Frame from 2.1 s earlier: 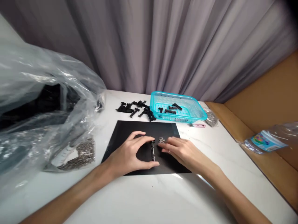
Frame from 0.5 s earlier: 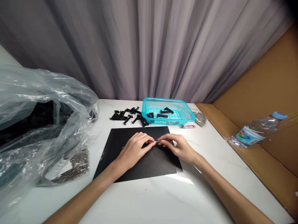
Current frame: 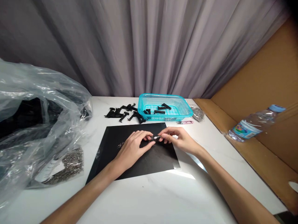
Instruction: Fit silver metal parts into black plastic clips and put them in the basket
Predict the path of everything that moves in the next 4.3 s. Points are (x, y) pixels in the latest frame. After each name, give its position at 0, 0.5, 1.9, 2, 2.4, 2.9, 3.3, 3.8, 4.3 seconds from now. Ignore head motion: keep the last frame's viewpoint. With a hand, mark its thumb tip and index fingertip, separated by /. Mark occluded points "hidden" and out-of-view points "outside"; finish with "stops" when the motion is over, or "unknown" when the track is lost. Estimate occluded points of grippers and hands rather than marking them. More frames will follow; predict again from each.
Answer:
cotton swab: (157, 138) (158, 138) (172, 137) stops
pink thread snips: (185, 122) (185, 122) hidden hidden (180, 126) (183, 127) (173, 131) (156, 136) (150, 145)
left hand: (154, 142)/(153, 140) (154, 141)/(153, 143) (151, 139)/(153, 139) (150, 139)/(153, 139) (152, 138)/(153, 140) (153, 137)/(152, 141) (153, 139)/(155, 136) (153, 135)/(155, 137) (152, 135)/(150, 146)
right hand: (162, 135)/(158, 137) (161, 136)/(158, 138) (175, 127)/(173, 129) (184, 124)/(180, 123) (184, 126)/(182, 126) (187, 130)/(185, 129) (169, 129)/(173, 130) (159, 139)/(153, 136) (159, 145)/(156, 141)

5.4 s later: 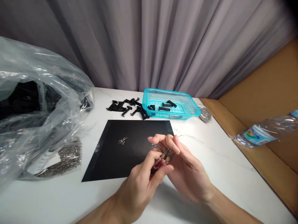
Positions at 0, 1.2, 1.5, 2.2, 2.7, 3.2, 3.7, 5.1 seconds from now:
left hand: (167, 165)/(164, 165) (164, 163)/(165, 162) (164, 164)/(167, 160) (164, 163)/(167, 159) (162, 163)/(167, 160) (163, 164)/(166, 158) (164, 163)/(166, 159) (164, 165)/(166, 156)

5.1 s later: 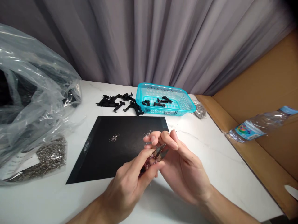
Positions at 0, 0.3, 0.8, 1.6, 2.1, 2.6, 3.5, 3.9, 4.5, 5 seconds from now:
pink thread snips: (155, 157) (155, 157) (155, 156) (155, 156) (153, 160) (154, 160) (153, 158) (149, 156) (140, 137) (165, 128)
left hand: (157, 164)/(160, 155) (157, 164)/(161, 157) (157, 162)/(161, 154) (155, 163)/(160, 154) (156, 165)/(160, 157) (158, 165)/(162, 160) (156, 163)/(161, 161) (153, 160)/(156, 153) (141, 131)/(146, 140) (131, 130)/(131, 134)
right hand: (174, 130)/(176, 155) (174, 130)/(175, 156) (173, 131)/(173, 155) (175, 130)/(173, 155) (177, 130)/(176, 157) (176, 131)/(176, 159) (176, 130)/(176, 158) (170, 125)/(167, 139) (137, 155)/(144, 136) (164, 130)/(170, 140)

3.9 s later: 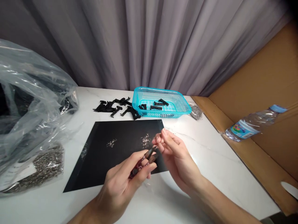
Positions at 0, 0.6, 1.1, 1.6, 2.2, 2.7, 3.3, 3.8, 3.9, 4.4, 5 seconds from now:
pink thread snips: (145, 161) (136, 141) (162, 131) (177, 130) (177, 127) (180, 129) stops
black plastic clip: (116, 111) (116, 111) (116, 111) (116, 111) (116, 111) (112, 118) (112, 119) (111, 119) (112, 118) (119, 123) (130, 136)
small silver metal part: hidden hidden hidden hidden hidden hidden hidden hidden hidden (126, 146) (139, 145)
left hand: (149, 165)/(152, 157) (137, 136)/(143, 144) (128, 135)/(128, 139) (101, 121)/(107, 119) (111, 126)/(116, 120) (106, 122)/(104, 124) (107, 123)/(101, 126) (106, 122)/(99, 126) (105, 122)/(98, 125) (110, 123)/(117, 124) (130, 138)/(134, 124)
right hand: (164, 129)/(163, 143) (134, 160)/(141, 141) (161, 134)/(167, 143) (179, 129)/(182, 138) (183, 128)/(182, 129) (125, 151)/(118, 137) (115, 148)/(113, 149) (123, 147)/(113, 142) (122, 147)/(112, 142) (127, 144)/(127, 148) (140, 148)/(141, 151)

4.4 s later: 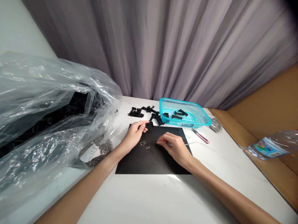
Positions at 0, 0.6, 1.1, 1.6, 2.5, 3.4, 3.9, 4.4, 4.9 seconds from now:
black plastic clip: (149, 124) (160, 135) (164, 140) (166, 140) stops
small silver metal part: (157, 142) (171, 143) (171, 142) (172, 147) (174, 150) (175, 152) (172, 149) stops
left hand: (146, 123)/(149, 124) (164, 136)/(164, 125) (168, 150)/(168, 130) (167, 151)/(171, 128) (166, 148)/(175, 127) (167, 149)/(173, 129) stops
right hand: (158, 142)/(158, 145) (172, 145)/(171, 148) (175, 144)/(171, 143) (177, 149)/(175, 144) (180, 151)/(178, 152) (179, 152)/(178, 152) (177, 151)/(176, 149) (177, 148)/(176, 145) (179, 150)/(175, 143)

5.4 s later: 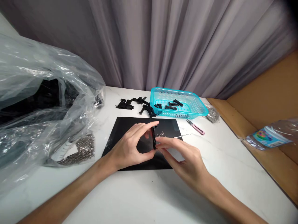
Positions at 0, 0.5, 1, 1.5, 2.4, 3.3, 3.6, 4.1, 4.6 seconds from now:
left hand: (153, 145)/(160, 122) (153, 146)/(162, 124) (153, 146)/(162, 124) (154, 147)/(162, 126) (156, 150)/(163, 128) (156, 147)/(161, 123) (157, 148)/(161, 124) (156, 148)/(162, 125) (157, 150)/(164, 127)
right hand: (163, 151)/(157, 142) (167, 157)/(151, 147) (165, 151)/(160, 138) (166, 153)/(155, 150) (164, 148)/(161, 145) (166, 150)/(162, 147) (174, 148)/(163, 150) (172, 155)/(161, 155) (170, 154)/(161, 155)

